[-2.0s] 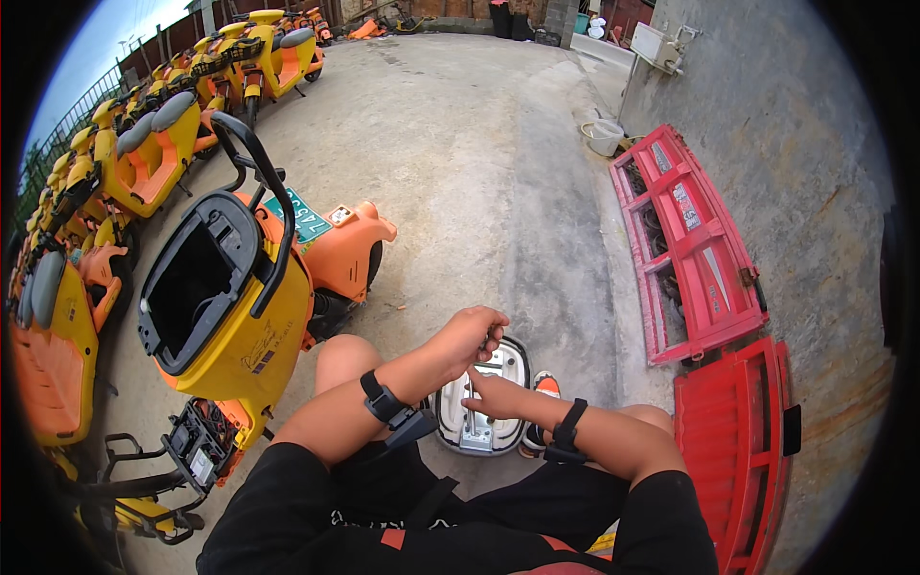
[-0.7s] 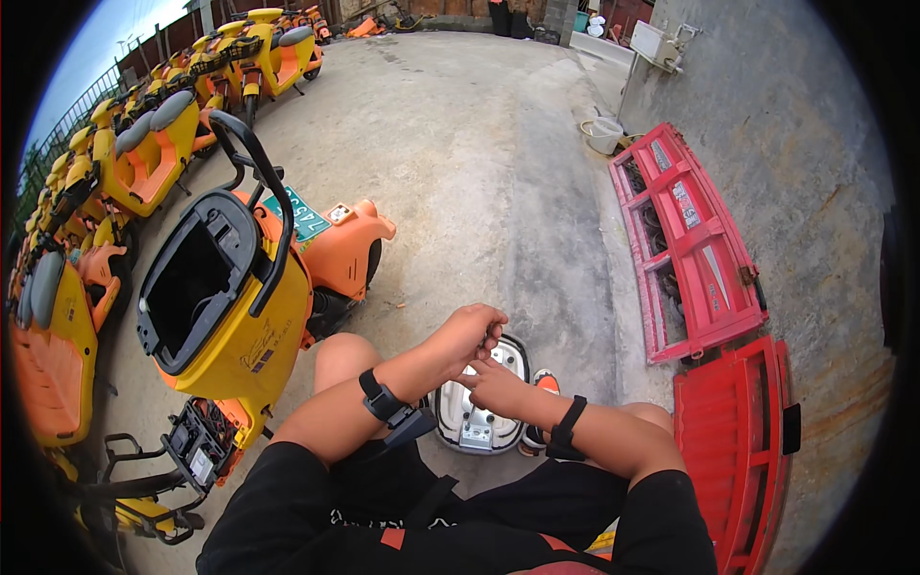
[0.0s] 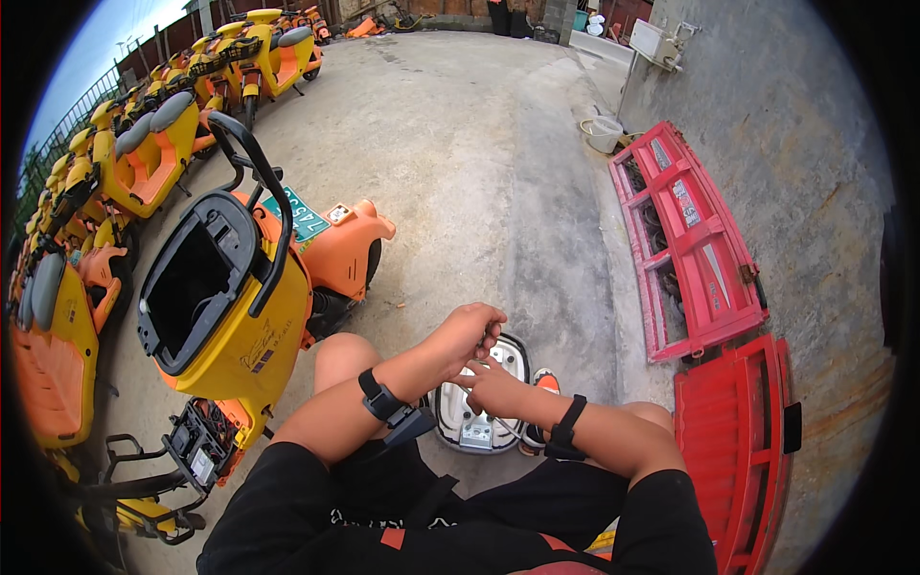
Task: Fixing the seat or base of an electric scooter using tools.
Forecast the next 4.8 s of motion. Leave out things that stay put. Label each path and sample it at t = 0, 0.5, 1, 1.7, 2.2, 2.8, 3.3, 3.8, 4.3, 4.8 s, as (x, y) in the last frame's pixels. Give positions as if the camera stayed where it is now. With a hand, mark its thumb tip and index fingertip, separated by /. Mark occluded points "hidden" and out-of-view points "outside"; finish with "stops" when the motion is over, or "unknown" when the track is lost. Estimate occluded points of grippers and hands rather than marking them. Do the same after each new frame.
silver metal socket wrench: (469, 391) (473, 379) (481, 403) (452, 402) (481, 411) (476, 411) (462, 384) (482, 410) (450, 396) (462, 382)

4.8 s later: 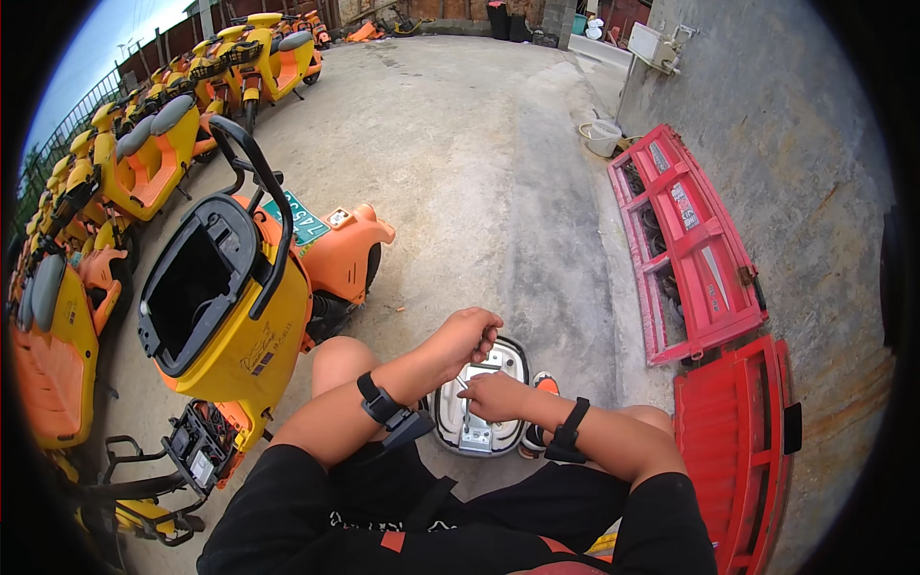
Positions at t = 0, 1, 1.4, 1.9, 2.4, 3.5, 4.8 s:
silver metal socket wrench: (461, 385) (466, 388) (460, 408) (460, 388) (457, 390) (467, 410) (450, 400)
right hand: (474, 403)/(459, 400) (474, 398)/(466, 388) (476, 396)/(474, 399) (467, 407)/(473, 400) (480, 399)/(478, 395) (469, 402)/(470, 396) (480, 401)/(466, 399)

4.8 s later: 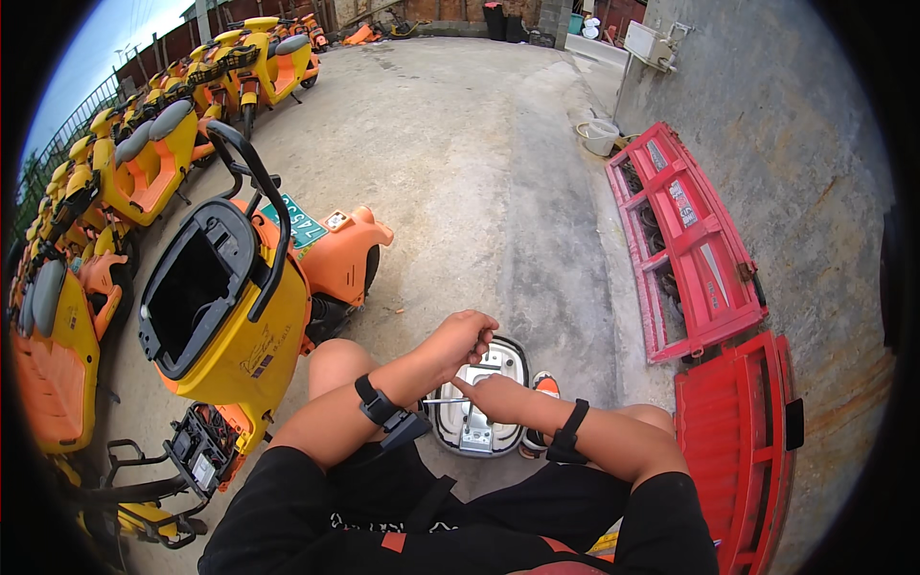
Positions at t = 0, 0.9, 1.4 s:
silver metal socket wrench: (450, 401) (447, 407) (461, 386)

